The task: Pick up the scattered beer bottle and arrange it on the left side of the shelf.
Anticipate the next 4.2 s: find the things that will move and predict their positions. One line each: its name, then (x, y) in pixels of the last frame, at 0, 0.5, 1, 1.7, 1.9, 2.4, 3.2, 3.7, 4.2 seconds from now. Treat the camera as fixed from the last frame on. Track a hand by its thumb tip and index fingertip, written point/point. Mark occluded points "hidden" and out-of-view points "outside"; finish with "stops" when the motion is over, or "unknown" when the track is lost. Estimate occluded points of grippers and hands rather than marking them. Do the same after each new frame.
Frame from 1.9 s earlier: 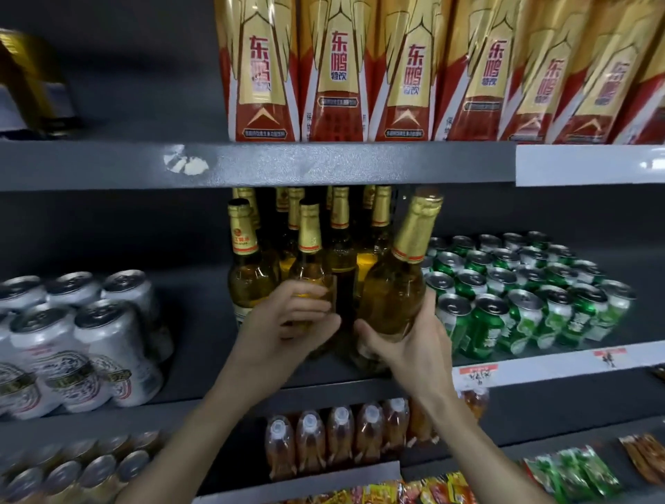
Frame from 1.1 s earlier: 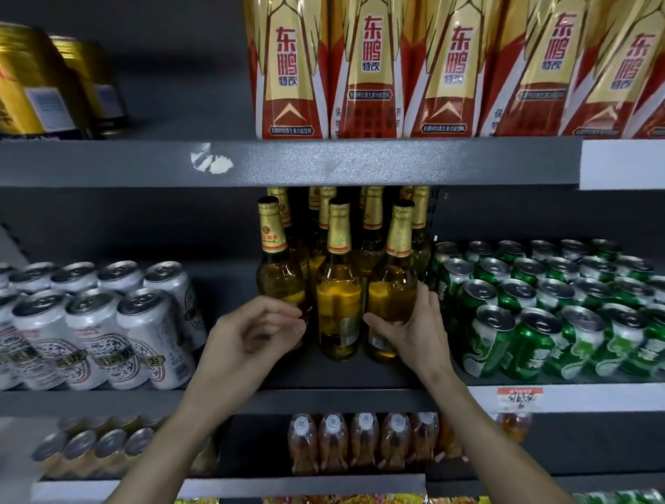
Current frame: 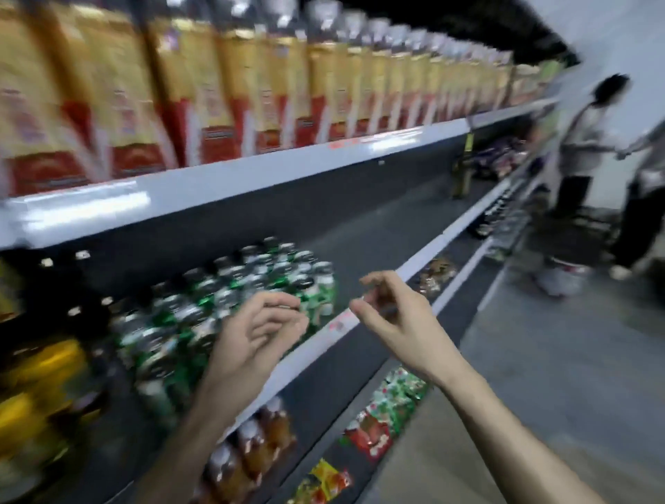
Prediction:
amber beer bottle with gold foil neck: (462, 171) (462, 171) (462, 171) (462, 171) (460, 166) (462, 166) (487, 184) (467, 253) (339, 328)
left hand: (304, 320)/(302, 306) (480, 235)/(476, 232) (492, 180)/(489, 178) (470, 166)/(467, 167) (464, 170)/(460, 171) (452, 182)/(452, 180) (468, 211)/(464, 210) (506, 298)/(494, 307) (363, 450)/(370, 442)
right hand: (352, 303)/(360, 286) (518, 250)/(520, 245) (513, 196)/(517, 194) (471, 177)/(475, 171) (460, 171)/(465, 163) (459, 170)/(465, 162) (497, 199)/(485, 177) (494, 271)/(465, 247) (375, 350)/(331, 320)

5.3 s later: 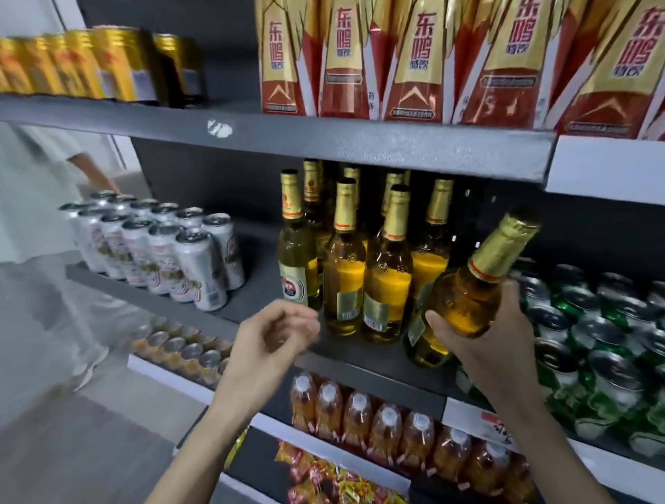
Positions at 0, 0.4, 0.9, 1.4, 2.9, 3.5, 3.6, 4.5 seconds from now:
amber beer bottle with gold foil neck: (465, 299) (434, 280) (434, 279) (426, 278) (381, 268) stops
amber beer bottle with gold foil neck: (345, 268) (345, 268) (345, 268) (345, 268) (337, 263) stops
left hand: (307, 328)/(314, 325) (294, 278)/(299, 277) (267, 250)/(274, 249) (265, 252)/(267, 248) (297, 263)/(287, 227) (300, 268)/(287, 230) (300, 270)/(287, 233) (296, 262)/(280, 227)
right hand: (426, 320)/(469, 290) (404, 299)/(442, 271) (411, 291)/(453, 266) (402, 288)/(457, 261) (330, 215)/(351, 230) (336, 218)/(354, 199) (338, 217)/(356, 198) (366, 217)/(406, 242)

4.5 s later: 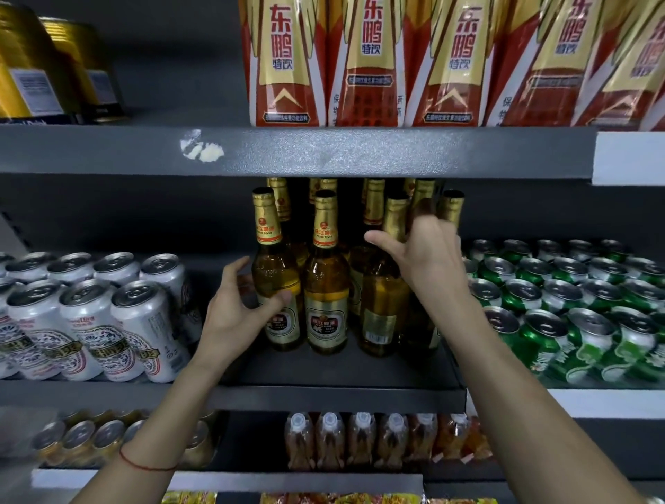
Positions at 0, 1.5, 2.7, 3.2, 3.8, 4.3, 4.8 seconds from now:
amber beer bottle with gold foil neck: (428, 307) (428, 307) (434, 285) (434, 285) (446, 282) (442, 284) (438, 285)
amber beer bottle with gold foil neck: (275, 277) (279, 278) (291, 266) stops
left hand: (294, 295)/(251, 256) (286, 301)/(256, 272) (319, 284)/(311, 277) (318, 282)/(312, 274) (317, 282)/(310, 275) (311, 282)/(302, 273) (305, 284)/(298, 275)
right hand: (364, 230)/(413, 249) (376, 229)/(384, 231) (418, 289)/(435, 251) (406, 285)/(437, 253) (415, 286)/(437, 252) (426, 285)/(430, 261) (424, 288)/(436, 260)

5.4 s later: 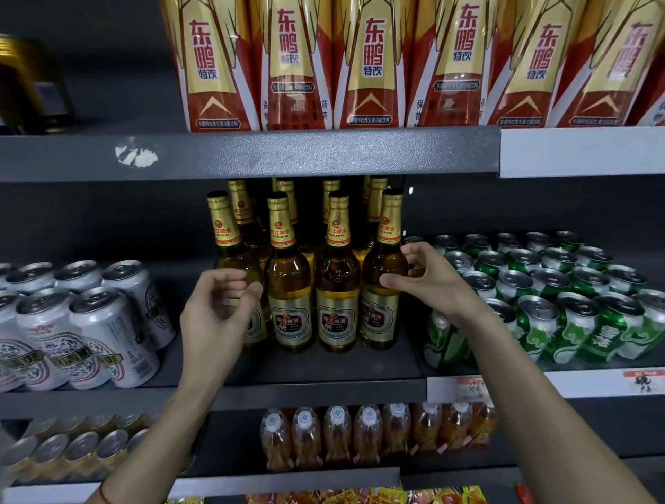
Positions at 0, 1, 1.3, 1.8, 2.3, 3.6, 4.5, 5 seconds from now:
amber beer bottle with gold foil neck: (383, 277) (381, 278) (382, 277) (383, 277) (381, 276) (378, 277) (376, 278) (369, 281)
amber beer bottle with gold foil neck: (238, 270) (238, 270) (235, 279) (236, 279) (237, 278) (240, 278) (232, 282) (232, 280)
left hand: (255, 284)/(245, 277) (231, 288)/(212, 278) (258, 311)/(208, 271) (268, 313)/(252, 279) (267, 313)/(256, 284) (268, 312)/(247, 273) (233, 325)/(198, 272) (224, 325)/(199, 275)
right hand: (381, 281)/(394, 256) (367, 303)/(394, 259) (358, 318)/(388, 274) (355, 318)/(374, 284) (351, 316)/(371, 286) (346, 315)/(372, 280) (348, 320)/(376, 289) (347, 325)/(374, 291)

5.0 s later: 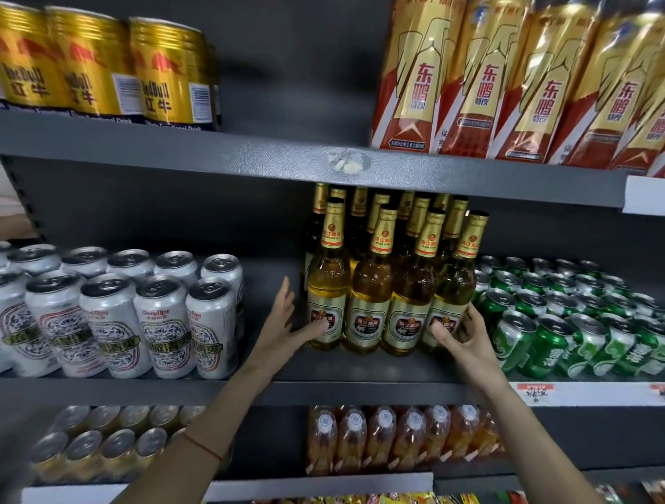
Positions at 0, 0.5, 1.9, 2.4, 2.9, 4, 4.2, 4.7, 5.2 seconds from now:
left hand: (331, 322)/(287, 274) (299, 266)/(294, 252) (307, 265)/(329, 265) (307, 265)/(330, 266) (305, 266)/(330, 268) (303, 270)/(306, 264) (349, 312)/(306, 271) (345, 318)/(318, 275) (343, 317)/(317, 280)
right hand: (433, 330)/(451, 300) (460, 297)/(467, 278) (435, 307)/(437, 288) (444, 303)/(440, 284) (477, 286)/(440, 283) (472, 292)/(439, 288) (450, 306)/(439, 296) (433, 314)/(436, 296) (427, 313)/(429, 293)

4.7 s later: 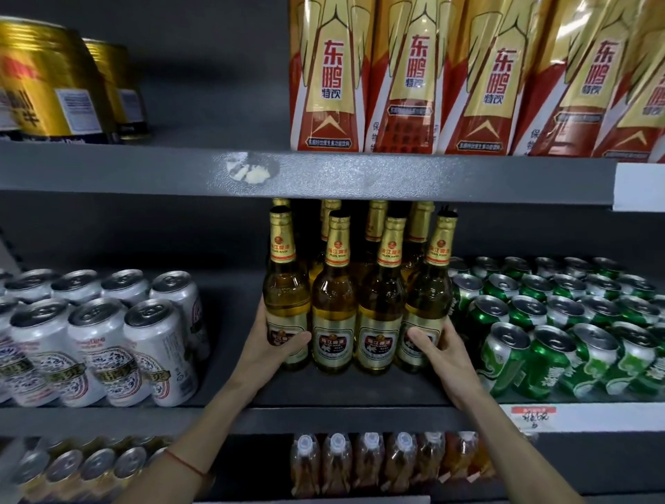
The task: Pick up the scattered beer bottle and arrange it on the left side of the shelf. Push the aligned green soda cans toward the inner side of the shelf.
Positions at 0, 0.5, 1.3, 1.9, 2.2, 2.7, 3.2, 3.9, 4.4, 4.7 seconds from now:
left hand: (311, 336)/(284, 288) (306, 336)/(283, 294) (294, 341)/(255, 289) (369, 350)/(366, 342) (490, 373)/(486, 357) (527, 340)/(498, 318) (488, 300)/(467, 298) (465, 301)/(456, 295) (476, 297)/(486, 297) (473, 298)/(487, 295)
right hand: (408, 329)/(415, 307) (401, 329)/(408, 304) (398, 331)/(412, 303) (519, 400)/(520, 341) outside outside outside outside/(640, 314) outside/(638, 315) outside/(655, 306)

